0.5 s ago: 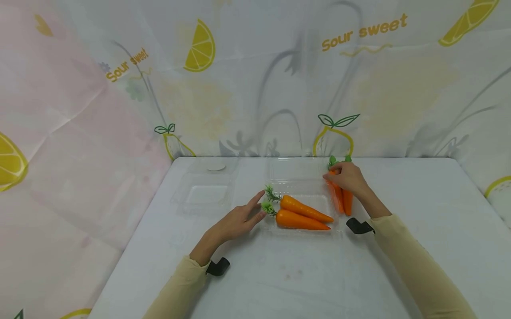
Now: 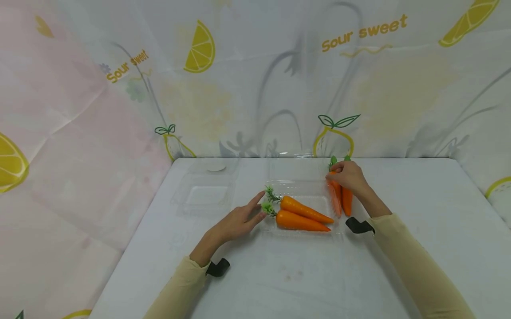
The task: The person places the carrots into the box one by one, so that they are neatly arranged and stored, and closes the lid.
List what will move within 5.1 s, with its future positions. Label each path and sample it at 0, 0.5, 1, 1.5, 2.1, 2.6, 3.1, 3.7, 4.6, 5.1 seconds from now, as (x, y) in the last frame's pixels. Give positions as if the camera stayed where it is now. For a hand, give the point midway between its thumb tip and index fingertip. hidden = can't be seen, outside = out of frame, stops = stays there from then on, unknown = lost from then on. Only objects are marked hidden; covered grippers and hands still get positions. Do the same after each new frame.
right hand: (325, 174) (330, 173) (333, 174) (339, 183) (340, 199) (341, 219) (338, 228) (337, 232) (336, 232) (335, 217)

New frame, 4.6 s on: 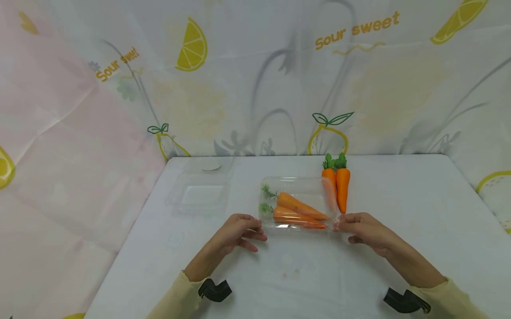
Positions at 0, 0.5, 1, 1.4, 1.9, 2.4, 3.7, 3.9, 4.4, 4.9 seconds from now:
clear plastic clamshell box: (297, 206) (297, 196) (295, 176) (296, 162) stops
left hand: (258, 228) (259, 219) (261, 224) (261, 226) (257, 224) (243, 211) (174, 178) (168, 177) (164, 181) (169, 189)
right hand: (331, 229) (330, 215) (326, 190) (322, 175) (324, 172) (334, 174) (334, 192) (332, 193) stops

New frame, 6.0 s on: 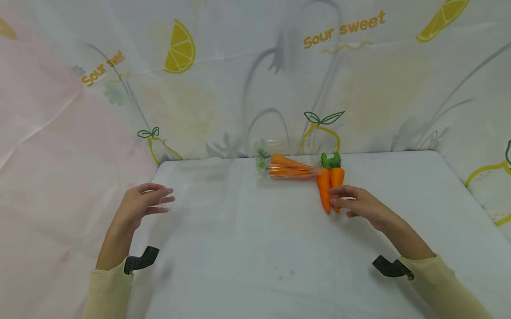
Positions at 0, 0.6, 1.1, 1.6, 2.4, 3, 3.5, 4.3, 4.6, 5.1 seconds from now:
clear plastic clamshell box with round label: (204, 187) (222, 188) (245, 204) (268, 224) (279, 239) (283, 236) (285, 238) (284, 233) stops
left hand: (161, 191) (173, 198) (193, 209) (213, 223) (230, 240) (236, 242) (240, 248) (245, 250) stops
right hand: (327, 198) (328, 198) (329, 196) (330, 197) (331, 200) (332, 200) (332, 200) (333, 201) (334, 201) (338, 198)

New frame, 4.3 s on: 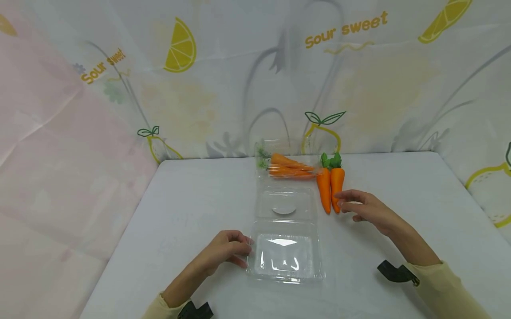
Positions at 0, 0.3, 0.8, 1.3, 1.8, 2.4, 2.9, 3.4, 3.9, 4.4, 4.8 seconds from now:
orange carrot with dark green leaves: (337, 183) (337, 183) (337, 183) (337, 183) (337, 184) (344, 185) (356, 183) (357, 180) (332, 195) (300, 218) (285, 229)
right hand: (334, 201) (334, 202) (338, 199) (339, 186) (337, 188) (344, 190) (356, 186) (357, 185) (333, 201) (302, 224) (287, 236)

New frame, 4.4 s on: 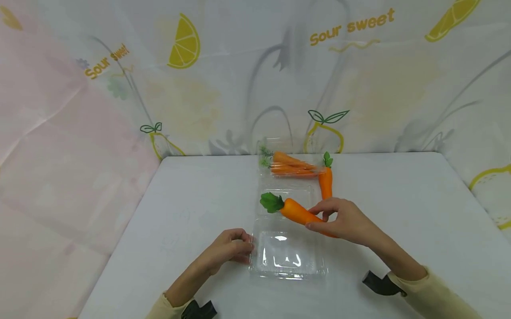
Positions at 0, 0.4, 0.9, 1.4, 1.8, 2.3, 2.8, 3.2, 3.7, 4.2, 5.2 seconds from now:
orange carrot with dark green leaves: (303, 216) (287, 228) (281, 240) (280, 249) stops
right hand: (304, 223) (289, 234) (281, 246) (281, 256) (281, 261) (285, 247) (300, 228) (316, 208) (327, 191) (327, 187) (329, 191)

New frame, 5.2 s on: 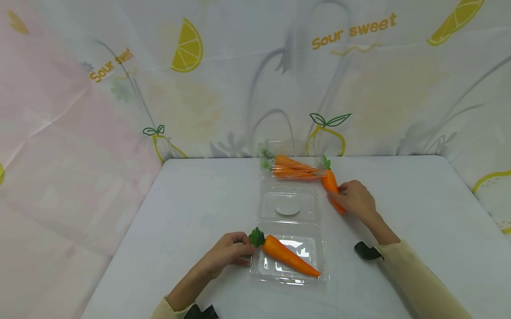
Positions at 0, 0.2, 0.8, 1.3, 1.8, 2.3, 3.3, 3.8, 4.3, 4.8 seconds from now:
orange carrot with green leaves: (331, 187) (335, 188) (346, 185) (343, 184) (333, 189) (319, 201) (289, 233) (285, 241) stops
right hand: (331, 194) (334, 195) (345, 193) (343, 191) (332, 196) (319, 209) (291, 243) (287, 250) (287, 256) (290, 243)

